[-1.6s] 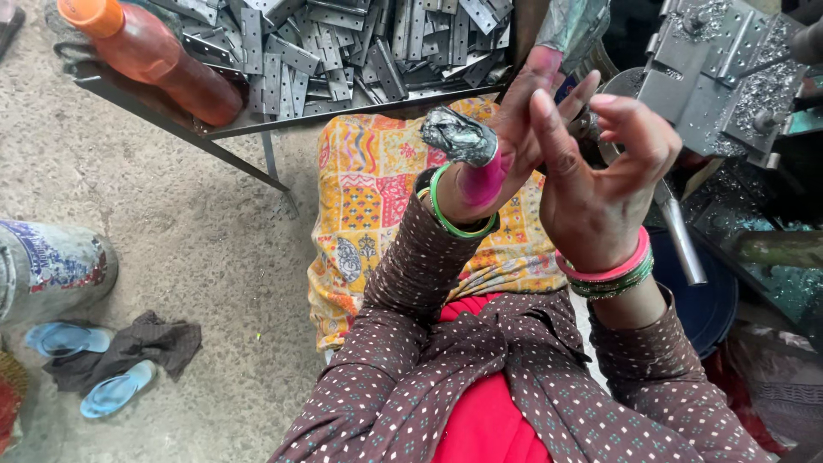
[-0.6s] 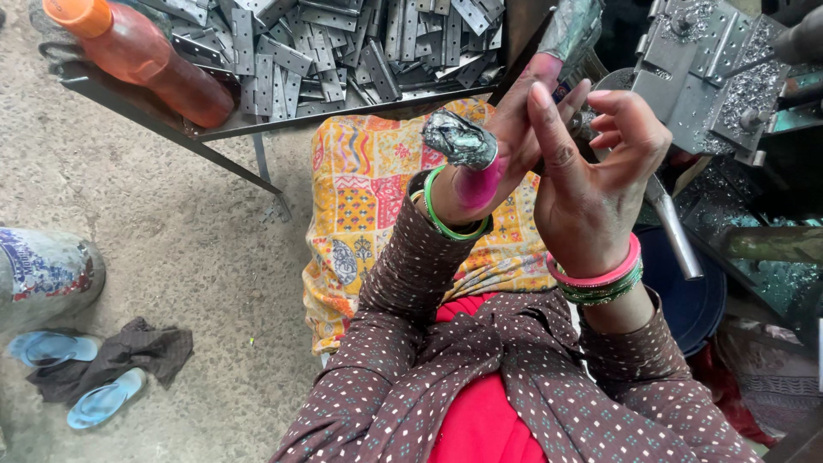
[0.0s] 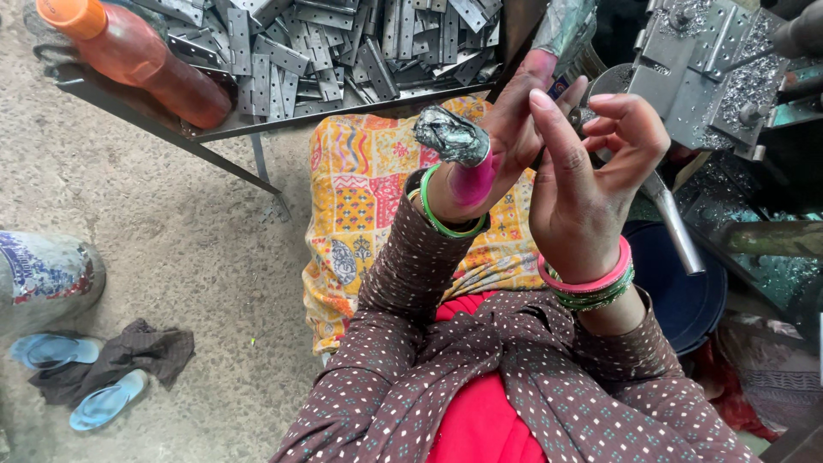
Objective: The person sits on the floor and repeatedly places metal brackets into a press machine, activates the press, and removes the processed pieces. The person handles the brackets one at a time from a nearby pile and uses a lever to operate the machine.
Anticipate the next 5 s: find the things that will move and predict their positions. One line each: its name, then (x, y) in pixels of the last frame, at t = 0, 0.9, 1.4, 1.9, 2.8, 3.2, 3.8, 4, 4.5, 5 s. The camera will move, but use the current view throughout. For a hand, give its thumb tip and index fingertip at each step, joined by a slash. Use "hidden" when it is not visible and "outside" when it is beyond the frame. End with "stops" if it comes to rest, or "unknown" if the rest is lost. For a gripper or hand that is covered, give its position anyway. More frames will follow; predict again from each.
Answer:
metal machine lever: (671, 217) (671, 217) (671, 217) (671, 217) (671, 217) (668, 199) (679, 213) (681, 221) (682, 235) (657, 228)
steel hinge with holes: hidden hidden hidden hidden hidden (378, 73) (564, 80) (598, 93) (671, 120) (688, 137)
left hand: (478, 152)/(540, 64) (470, 148)/(530, 59) (433, 138)/(495, 60) (422, 134)/(485, 50) (396, 82)/(364, 55) (365, 70)/(346, 57) (536, 79)/(550, 50) (644, 106)/(669, 74) (643, 154)/(651, 118) (666, 165)/(676, 129)
right hand: (554, 148)/(537, 114) (545, 150)/(521, 115) (524, 143)/(493, 112) (510, 141)/(483, 104) (688, 234)/(715, 210) (660, 237)/(698, 211) (658, 244)/(678, 217) (656, 245)/(678, 220) (649, 249)/(669, 225) (628, 251)/(655, 233)

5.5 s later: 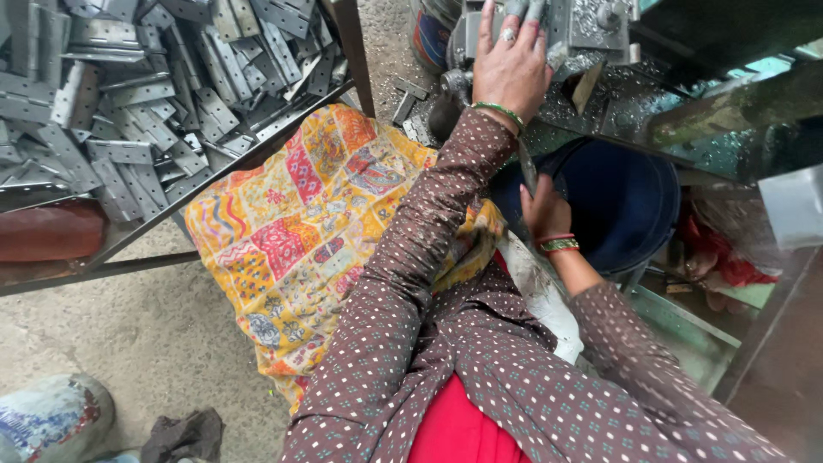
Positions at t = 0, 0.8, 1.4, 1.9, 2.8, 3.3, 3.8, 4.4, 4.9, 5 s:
metal machine lever: (527, 167) (534, 164) (533, 158) (531, 158) (552, 150) (551, 145) (543, 149) (547, 151) (544, 154) (549, 150)
steel hinge with holes: (550, 19) (553, 13) hidden hidden (586, 42) (519, 6) (548, 15) (554, 13) (557, 4) (556, 2)
left hand: (549, 62)/(537, 24) (541, 45)/(535, 17) (546, 36)/outside unknown
right hand: (523, 186)/(541, 177) (533, 187)/(553, 180) (528, 186)/(544, 182) (528, 183)/(545, 180) (567, 157)/(587, 140) (568, 161)/(584, 145) (555, 167)/(572, 155) (543, 186)/(568, 180) stops

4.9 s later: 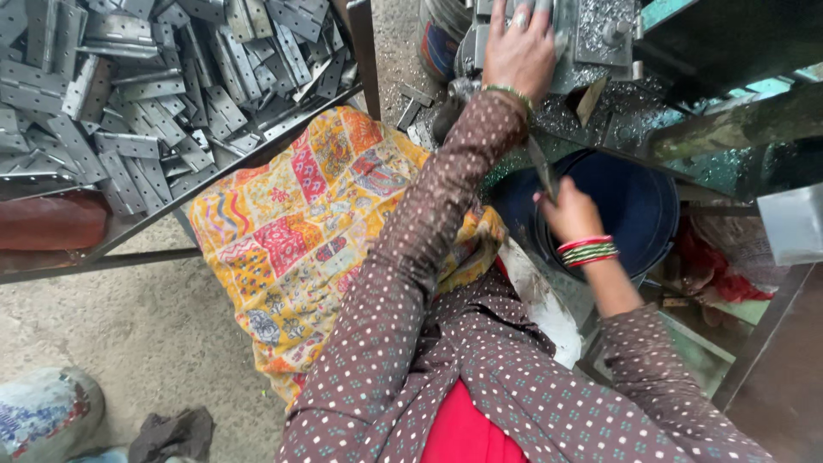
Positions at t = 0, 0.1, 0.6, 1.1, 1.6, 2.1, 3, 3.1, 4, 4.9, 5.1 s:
metal machine lever: (541, 163) (547, 159) (538, 161) (526, 166) (539, 152) (541, 151) (541, 157) (543, 159) (531, 165) (518, 171) (532, 163)
steel hinge with holes: hidden hidden hidden hidden hidden (228, 79) (539, 21) (544, 29) (542, 23) hidden hidden
left hand: (543, 44)/(539, 30) (546, 28)/(544, 18) (536, 37)/(533, 22) (539, 35)/(540, 22) (252, 86)/(229, 66) (237, 95)/(224, 69) (536, 86)/(540, 51) (525, 76)/(523, 49) (524, 43)/(528, 19) (515, 32)/(517, 19) (515, 31)/(515, 24)
right hand: (539, 194)/(561, 192) (540, 192)/(563, 191) (535, 190)/(558, 185) (521, 189)/(536, 184) (532, 183)/(552, 183) (535, 182)/(556, 183) (529, 179)/(555, 178) (530, 181)/(557, 179) (527, 191)/(548, 189) (512, 194)/(524, 194) (525, 194)/(546, 189)

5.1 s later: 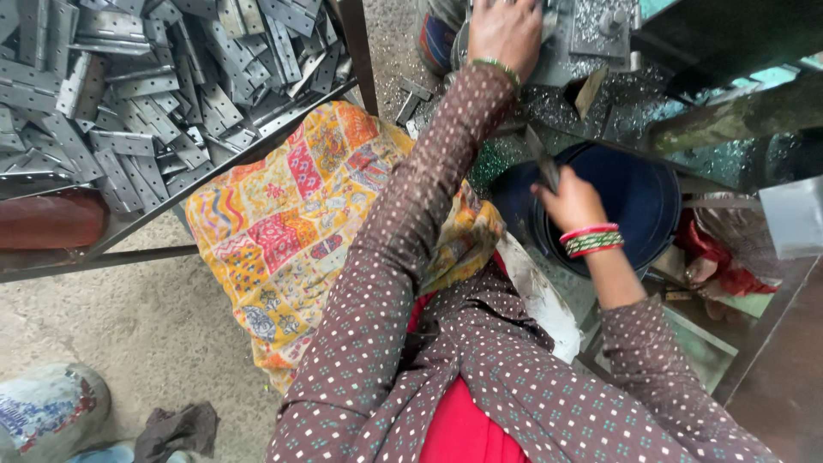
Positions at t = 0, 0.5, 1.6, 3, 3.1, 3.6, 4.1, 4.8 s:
left hand: (528, 23)/(527, 15) (529, 2)/(530, 1) (564, 5)/outside (538, 47)/(534, 32) (538, 47)/(534, 31) (539, 48)/(536, 27) (538, 34)/(538, 12) (535, 29)/(534, 19)
right hand: (535, 191)/(556, 185) (522, 191)/(537, 187) (568, 163)/(591, 148) (533, 179)/(552, 178) (532, 182)/(545, 183) (534, 188)/(554, 181) (525, 187)/(541, 184) (538, 182)/(557, 181)

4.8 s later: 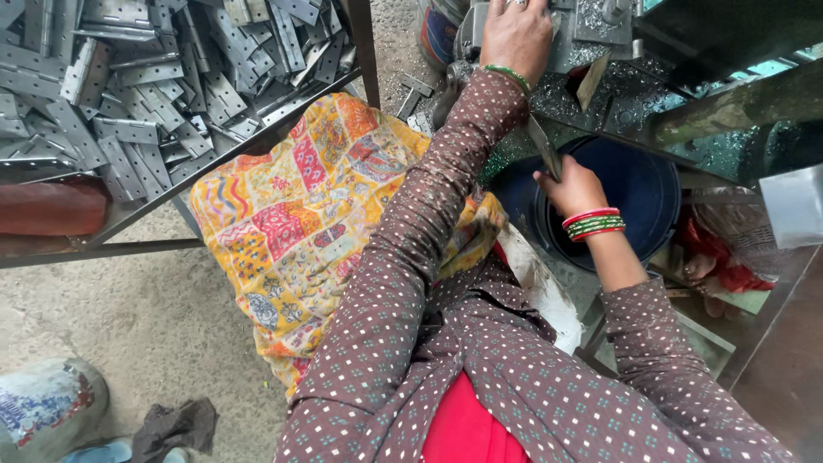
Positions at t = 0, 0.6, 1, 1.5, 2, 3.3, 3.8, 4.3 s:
metal machine lever: (545, 148) (545, 148) (532, 159) (539, 141) (541, 136) (539, 146) (523, 164) (532, 154)
left hand: (537, 29)/(536, 20) (542, 18)/(539, 14) (544, 12)/(543, 12) (286, 51)/(251, 37) (243, 26)/(234, 24) (525, 77)/(521, 46) (536, 55)/(527, 16) (533, 35)/(525, 6)
right hand: (538, 181)/(557, 180) (534, 184)/(554, 180) (524, 181)/(536, 177) (536, 172)/(555, 169) (534, 168)/(552, 170) (530, 174)/(559, 168) (518, 180)/(536, 181) (523, 185)/(548, 181)

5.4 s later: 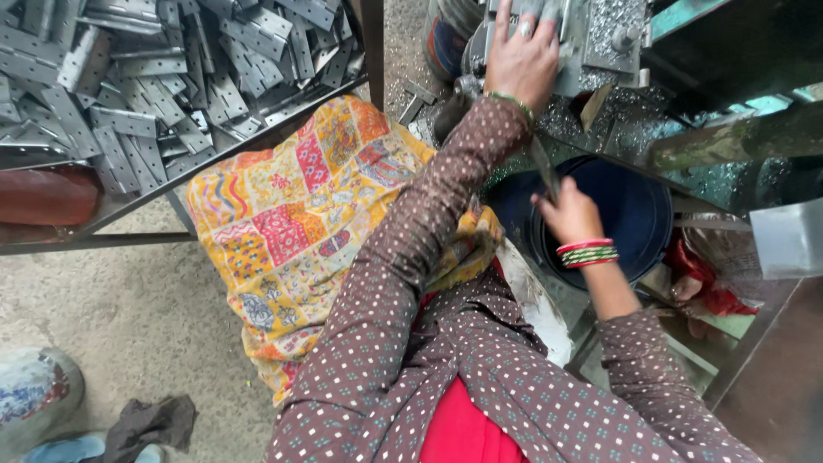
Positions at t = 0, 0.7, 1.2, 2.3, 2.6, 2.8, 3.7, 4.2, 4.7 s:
metal machine lever: (544, 167) (545, 165) (539, 170) (546, 168) (545, 169) (542, 171) (532, 172) (528, 178) (536, 174)
steel hinge with holes: (564, 23) outside hidden (541, 25) (565, 34) (561, 36) (572, 22) (566, 14) hidden
left hand: (546, 46)/(545, 32) (549, 22)/(546, 17) (546, 32)/(544, 15) (518, 58)/(512, 33) (548, 75)/(548, 52) (546, 72)/(544, 53) (550, 54)/(550, 32) (549, 42)/(547, 24) (553, 33)/(555, 14)
right hand: (534, 199)/(557, 195) (535, 202)/(557, 200) (532, 197)/(551, 196) (536, 195)/(559, 193) (536, 195)/(555, 192) (532, 199)/(548, 197) (522, 198)/(533, 198) (523, 198)/(536, 197) (531, 201)/(547, 198)

